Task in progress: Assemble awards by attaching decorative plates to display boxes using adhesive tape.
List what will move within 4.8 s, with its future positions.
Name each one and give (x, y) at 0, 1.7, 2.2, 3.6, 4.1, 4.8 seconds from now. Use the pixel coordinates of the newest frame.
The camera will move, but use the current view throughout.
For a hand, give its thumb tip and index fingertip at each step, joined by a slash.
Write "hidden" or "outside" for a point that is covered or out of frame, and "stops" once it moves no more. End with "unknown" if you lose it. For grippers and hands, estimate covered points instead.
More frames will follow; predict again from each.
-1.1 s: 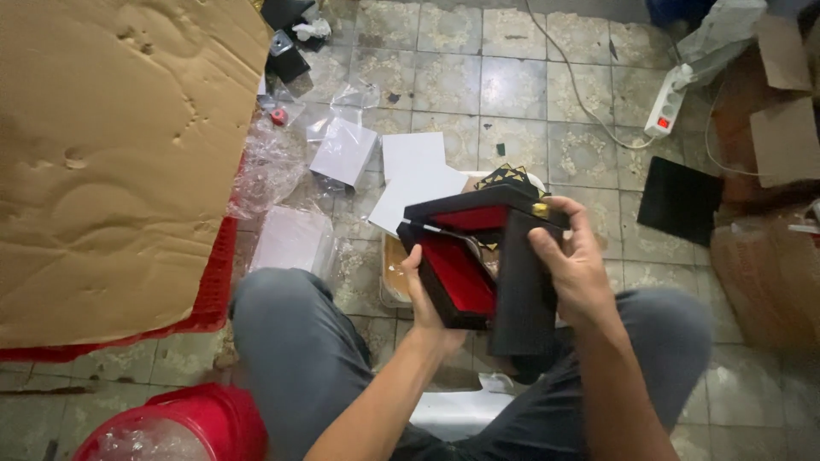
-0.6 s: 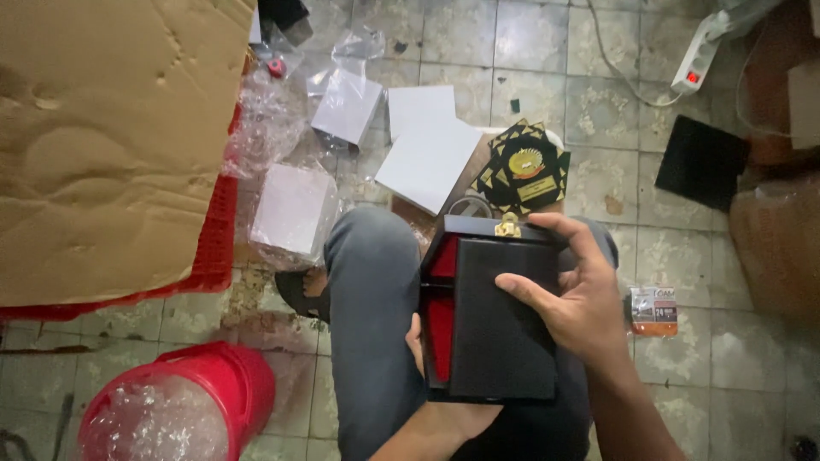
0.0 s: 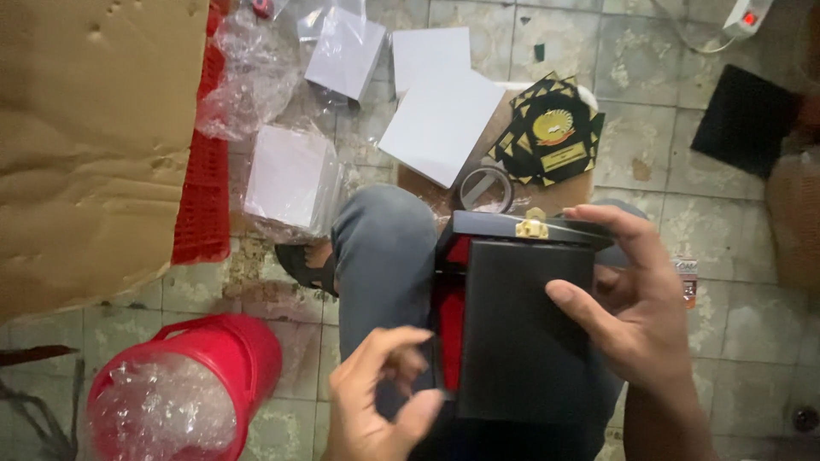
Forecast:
black display box with red lining and gold clasp: (523, 315) (517, 302) (517, 302) (517, 302) (517, 302) (526, 299)
black and gold emblem plate: (556, 136) (556, 131) (558, 136) (432, 453) (423, 438) (534, 322)
left hand: (432, 392)/(430, 342) (399, 316)/(408, 331) (344, 332)/(412, 313) (431, 397)/(491, 431) (420, 376)/(470, 372) (472, 343)/(469, 316)
right hand: (550, 287)/(578, 214) (540, 163)/(589, 135) (559, 151)/(596, 139) outside (526, 433)/(510, 449) (589, 361)/(569, 362)

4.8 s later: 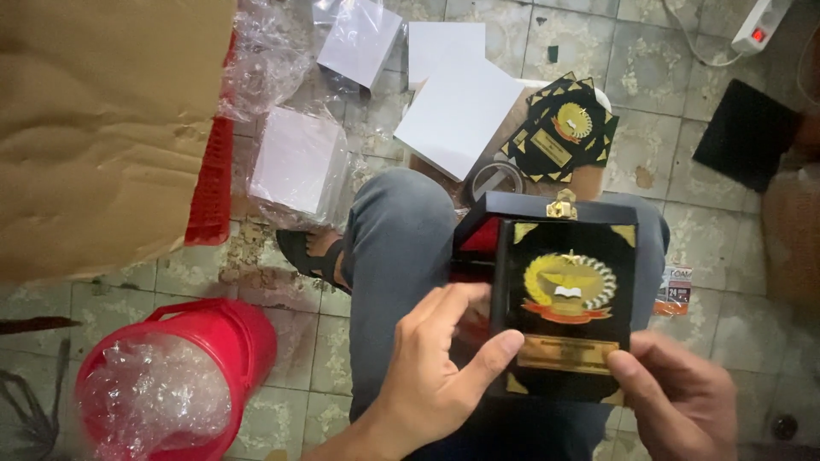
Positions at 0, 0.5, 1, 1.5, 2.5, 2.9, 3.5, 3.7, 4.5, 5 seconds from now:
black display box with red lining and gold clasp: (551, 292) (540, 301) (539, 306) (536, 319) (531, 328) (531, 329) (532, 328) (534, 326) (535, 326) (537, 307)
black and gold emblem plate: (570, 311) (547, 311) (548, 316) (543, 328) (535, 337) (533, 338) (535, 337) (536, 334) (538, 333) (541, 322)
left hand: (509, 329)/(499, 304) (504, 320)/(500, 313) (508, 321)/(505, 307) (497, 336)/(488, 332) (484, 345)/(474, 342) (482, 346)/(470, 346) (486, 344)/(471, 345) (484, 342)/(474, 344) (489, 343)/(478, 341) (492, 332)/(478, 329)
right hand: (613, 356)/(591, 357) (576, 345)/(599, 370) (577, 349)/(595, 369) (571, 357)/(584, 372) (561, 358)/(583, 376) (560, 359)/(584, 378) (564, 360)/(585, 376) (564, 360)/(581, 374) (565, 360)/(585, 375) (567, 358)/(561, 353)

